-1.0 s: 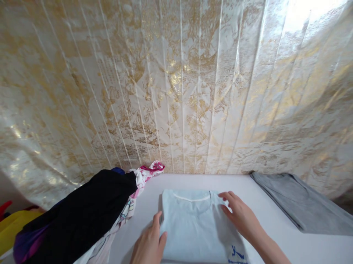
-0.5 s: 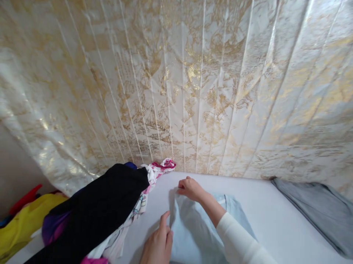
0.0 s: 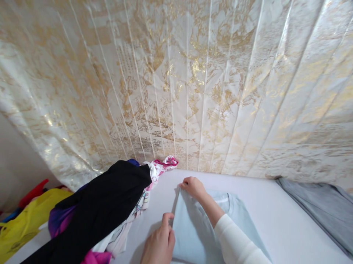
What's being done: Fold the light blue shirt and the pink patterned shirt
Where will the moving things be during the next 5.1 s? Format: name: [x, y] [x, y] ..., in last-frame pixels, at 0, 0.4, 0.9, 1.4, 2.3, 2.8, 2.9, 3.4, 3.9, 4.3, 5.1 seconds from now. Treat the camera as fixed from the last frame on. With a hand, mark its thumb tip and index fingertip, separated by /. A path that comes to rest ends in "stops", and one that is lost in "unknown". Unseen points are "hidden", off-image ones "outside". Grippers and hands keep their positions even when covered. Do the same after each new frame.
light blue shirt: [208, 229] [206, 230] [214, 230] [215, 229] [220, 229] [219, 232] [219, 231] [217, 234] [214, 224] stops
left hand: [167, 231]/[174, 219] [166, 237]/[176, 221] [201, 239]/[195, 213] [198, 214]/[193, 196] [235, 194]/[233, 193] [236, 197]/[236, 192] [234, 196]/[235, 192] [232, 195]/[235, 192] [228, 241]/[237, 224] [215, 233]/[212, 210] outside/[203, 250]
right hand: [182, 184]/[183, 188] [181, 184]/[181, 185] [195, 195]/[188, 189] [247, 203]/[241, 197] [246, 203]/[241, 196] [250, 213]/[242, 197] [253, 217]/[246, 201] outside/[265, 240] [273, 259]/[262, 235] [267, 246]/[256, 232] [208, 228]/[206, 206]

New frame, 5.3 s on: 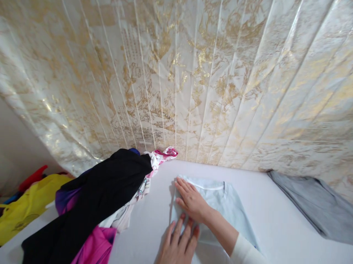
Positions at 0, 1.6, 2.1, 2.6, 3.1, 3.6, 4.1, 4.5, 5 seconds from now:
light blue shirt: [212, 205] [219, 220] [226, 217] [227, 220] [235, 222] [214, 222] [218, 225] [218, 227] [219, 230]
right hand: [178, 199]/[175, 183] [194, 183]/[194, 185] [189, 186]/[188, 188] [191, 184]/[187, 182] [192, 203]/[187, 190] [244, 229]/[240, 210] [262, 241]/[256, 223] [257, 234]/[261, 248] [256, 239]/[245, 218]

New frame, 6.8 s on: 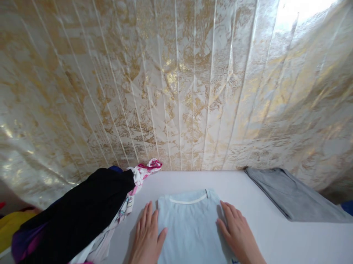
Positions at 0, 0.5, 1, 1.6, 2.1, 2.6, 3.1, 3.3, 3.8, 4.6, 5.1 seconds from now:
light blue shirt: [190, 227] [199, 244] [275, 235] [296, 188] [301, 188] [302, 190] [299, 184] stops
right hand: [216, 218]/[216, 205] [232, 233]/[228, 221] [284, 210]/[271, 205] [334, 187]/[335, 192] unknown

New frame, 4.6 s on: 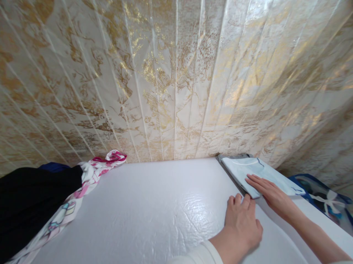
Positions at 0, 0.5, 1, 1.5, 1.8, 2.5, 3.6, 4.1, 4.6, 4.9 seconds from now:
light blue shirt: [261, 175] [261, 175] [261, 175] [261, 175] [252, 172] [253, 174] [252, 182] stops
left hand: [263, 219]/[253, 200] [269, 222]/[259, 192] [267, 221]/[255, 195] [264, 221]/[255, 195] [261, 222]/[257, 196] [259, 222]/[258, 198] [261, 215]/[246, 189] [259, 221]/[245, 193] [144, 263]/[150, 220] [79, 196]/[89, 177]
right hand: [263, 192]/[245, 180] [263, 193]/[251, 181] [248, 171]/[247, 163] [222, 166]/[223, 158] [223, 162]/[221, 158] [223, 156]/[223, 158] [240, 167]/[239, 164] unknown

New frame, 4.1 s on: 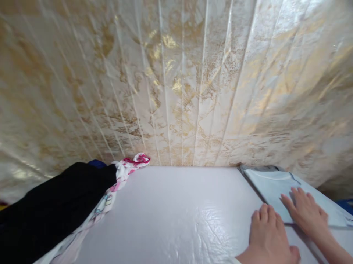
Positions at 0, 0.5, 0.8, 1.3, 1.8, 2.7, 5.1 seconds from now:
pink patterned shirt: [126, 168] [126, 168] [126, 168] [132, 164] [124, 163] [222, 218] [194, 210]
left hand: [297, 246]/[277, 211] [168, 263]/[174, 221] [117, 189]/[124, 174] [130, 164]/[127, 160] [133, 129]/[134, 129] [147, 215]/[155, 199] [172, 248]/[180, 223]

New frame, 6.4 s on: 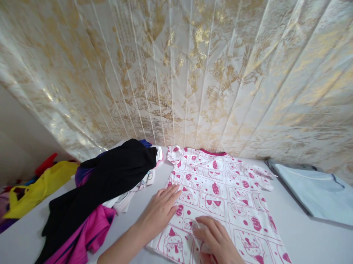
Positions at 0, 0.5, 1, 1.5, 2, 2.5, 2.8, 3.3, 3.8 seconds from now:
pink patterned shirt: [216, 202] [216, 202] [215, 210] [215, 213] [216, 197] [213, 198] stops
left hand: [176, 205]/[184, 194] [163, 229]/[174, 221] [149, 226]/[157, 233] [159, 237]/[172, 240] [178, 240]/[189, 227] [173, 242]/[184, 229] [168, 245]/[177, 223] [177, 234]/[183, 207] outside
right hand: [200, 245]/[194, 233] [199, 248]/[187, 233] [194, 251]/[177, 238] [201, 249]/[186, 252] [180, 176]/[172, 172] [165, 178]/[167, 164] [176, 187]/[176, 171] [238, 199]/[236, 184] [217, 228]/[212, 202]

